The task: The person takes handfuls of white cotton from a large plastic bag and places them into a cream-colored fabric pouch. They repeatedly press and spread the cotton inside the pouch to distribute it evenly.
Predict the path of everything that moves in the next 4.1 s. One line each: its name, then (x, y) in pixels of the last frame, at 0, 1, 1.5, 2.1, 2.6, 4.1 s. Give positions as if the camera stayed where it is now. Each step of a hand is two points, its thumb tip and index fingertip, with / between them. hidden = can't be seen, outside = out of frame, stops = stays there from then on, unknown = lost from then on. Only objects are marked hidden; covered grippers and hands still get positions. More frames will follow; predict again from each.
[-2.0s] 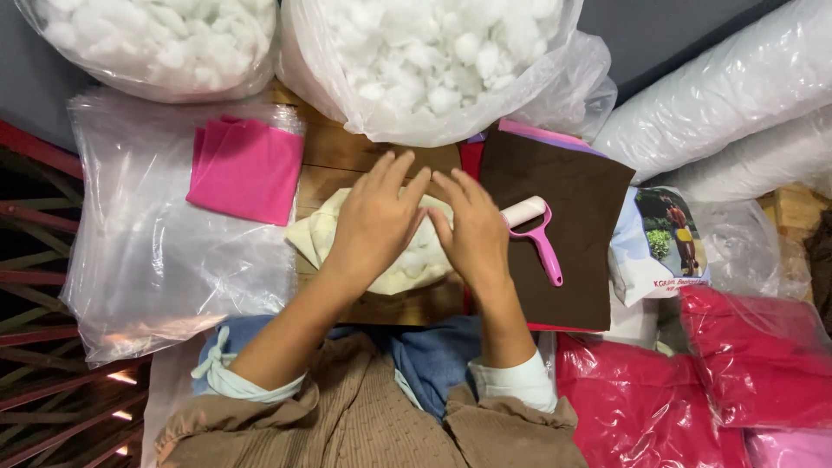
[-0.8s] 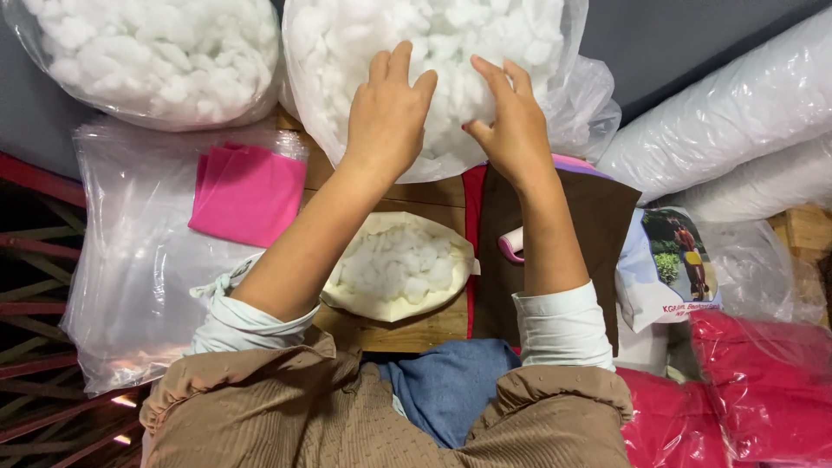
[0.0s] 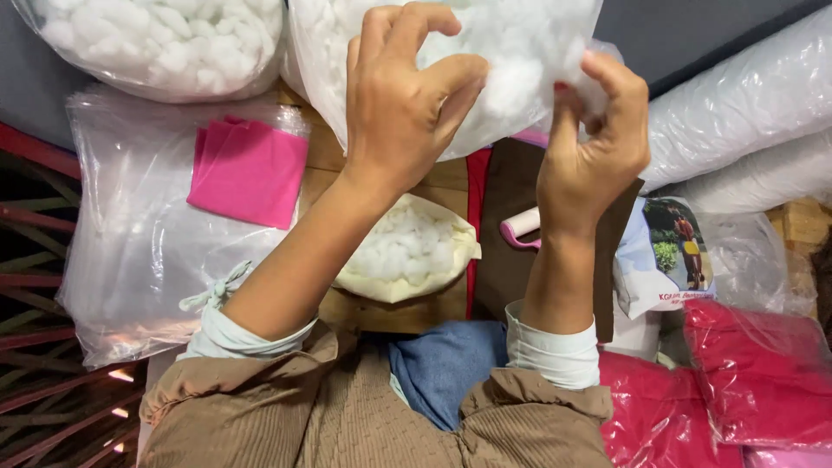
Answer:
handful of white cotton: (515, 86) (397, 249) (392, 238) hidden hidden hidden
left hand: (475, 65)/(474, 86) (392, 264)/(394, 231) (379, 239)/(383, 231) (374, 224)/(383, 194) (390, 249)/(383, 235) (444, 104)/(454, 96)
right hand: (573, 84)/(586, 62) (406, 261)/(404, 242) (398, 251)/(401, 243) (426, 235)/(428, 220) (411, 246)/(411, 227) (509, 113)/(505, 92)

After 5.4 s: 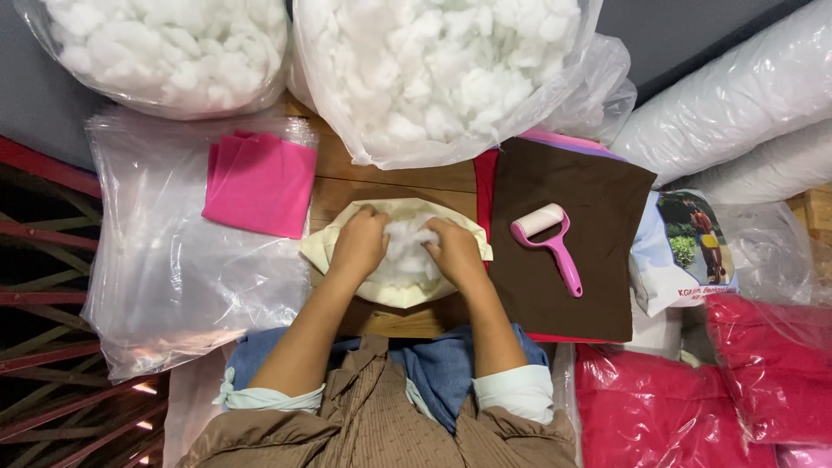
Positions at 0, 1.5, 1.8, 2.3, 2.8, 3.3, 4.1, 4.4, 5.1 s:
left hand: (385, 236)/(388, 224) (415, 279)/(413, 232) (421, 281)/(417, 234) (403, 279)/(408, 246) (393, 244)/(377, 226) (383, 256)/(385, 229) (383, 259)/(378, 244) (412, 274)/(410, 231) (408, 293)/(403, 234)
right hand: (426, 246)/(422, 229) (429, 269)/(422, 245) (445, 254)/(442, 248) (447, 260)/(443, 256) (444, 241)/(443, 231) (434, 253)/(433, 248) (413, 285)/(408, 277) (427, 273)/(415, 247) (412, 289)/(405, 234)

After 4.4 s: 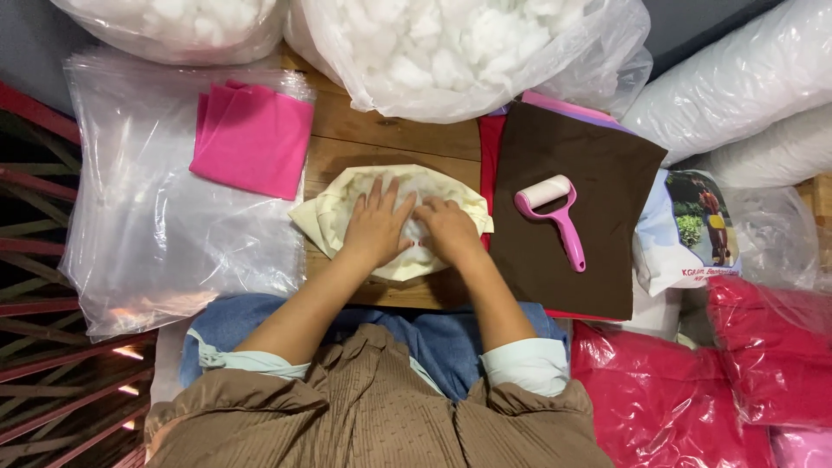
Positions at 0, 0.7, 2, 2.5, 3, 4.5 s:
left hand: (411, 242)/(410, 196) (406, 261)/(403, 200) (397, 224)/(384, 199) (387, 256)/(402, 193) (410, 256)/(411, 190) (501, 146)/(523, 101)
right hand: (426, 243)/(415, 216) (410, 257)/(405, 200) (421, 246)/(415, 201) (423, 254)/(410, 204) (435, 235)/(432, 199) (526, 140)/(525, 115)

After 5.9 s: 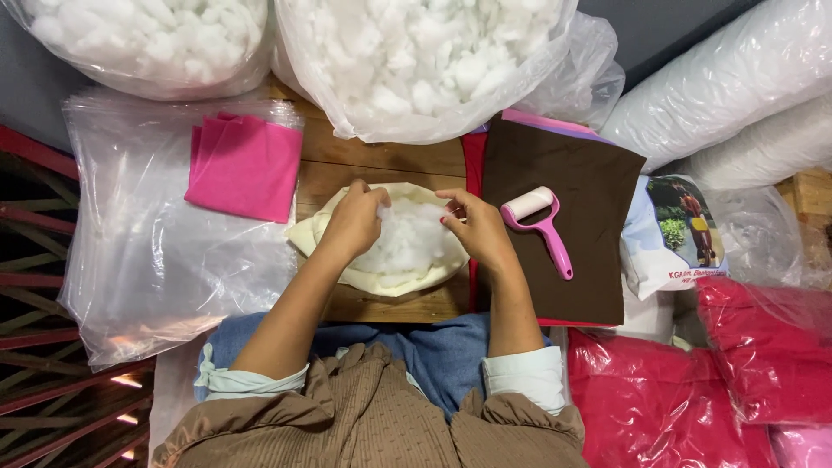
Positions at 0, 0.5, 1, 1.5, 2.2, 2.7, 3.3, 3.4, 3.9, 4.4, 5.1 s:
small tuft of white cotton: hidden hidden hidden hidden hidden hidden hidden hidden (470, 44) (412, 225) hidden
left hand: (376, 220)/(385, 208) (361, 223)/(365, 222) (376, 233)/(385, 224) (366, 232)/(364, 212) (404, 270)/(386, 217) (410, 258)/(391, 215) (406, 196)/(403, 159) (395, 148)/(395, 110) (393, 69)/(410, 65) (373, 242)/(383, 231) (387, 255)/(392, 224)
right hand: (445, 222)/(439, 194) (419, 257)/(413, 228) (425, 228)/(422, 201) (429, 201)/(432, 196) (408, 209)/(403, 201) (439, 249)/(438, 236) (439, 188)/(442, 156) (431, 150)/(442, 108) (462, 48)/(461, 42) (423, 235)/(422, 214) (420, 237)/(412, 221)

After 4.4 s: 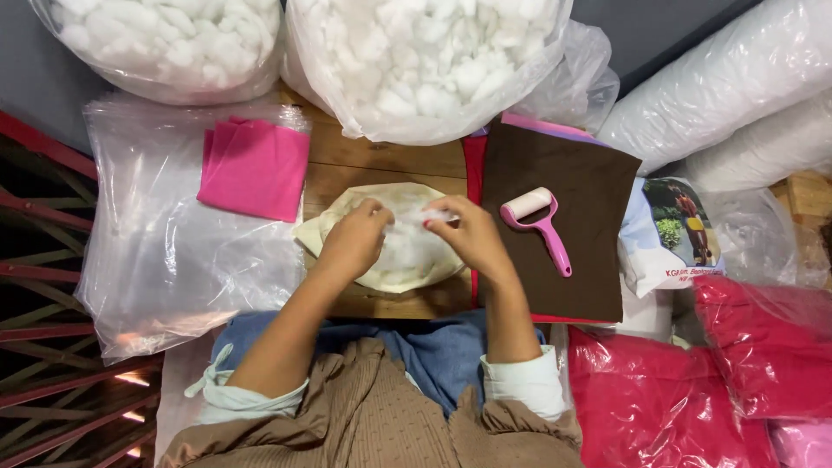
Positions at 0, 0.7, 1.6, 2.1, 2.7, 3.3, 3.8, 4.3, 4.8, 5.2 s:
handful of white cotton: hidden hidden hidden hidden (438, 175) (420, 208) (408, 228) hidden hidden hidden
left hand: (379, 236)/(388, 225) (392, 249)/(396, 220) (413, 206)/(411, 186) (400, 98)/(400, 104) (401, 197)/(400, 194) (405, 236)/(410, 202) (375, 217)/(375, 217) (395, 235)/(387, 220) (390, 237)/(383, 210) (360, 254)/(363, 219)
right hand: (427, 227)/(426, 207) (424, 231)/(416, 216) (429, 204)/(430, 170) (425, 101)/(419, 94) (470, 191)/(464, 177) (425, 230)/(423, 194) (437, 237)/(428, 228) (415, 230)/(411, 210) (412, 234)/(405, 219) (423, 219)/(418, 213)

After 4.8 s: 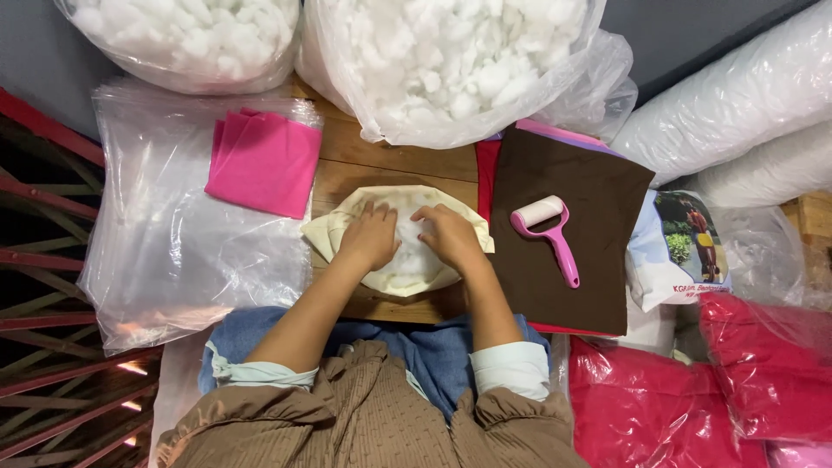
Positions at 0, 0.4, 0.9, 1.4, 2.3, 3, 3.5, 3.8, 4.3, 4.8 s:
left hand: (399, 239)/(394, 212) (368, 255)/(372, 219) (420, 231)/(407, 210) (421, 243)/(418, 238) (402, 262)/(401, 251) (397, 243)/(394, 211) (378, 266)/(398, 211) (384, 271)/(404, 206) (395, 273)/(407, 208) (409, 270)/(411, 213)
right hand: (422, 238)/(416, 222) (434, 223)/(430, 216) (439, 230)/(438, 214) (431, 223)/(426, 217) (448, 247)/(441, 236) (427, 221)/(413, 208) (414, 273)/(410, 232) (418, 263)/(413, 218) (420, 261)/(422, 209) (430, 249)/(424, 216)

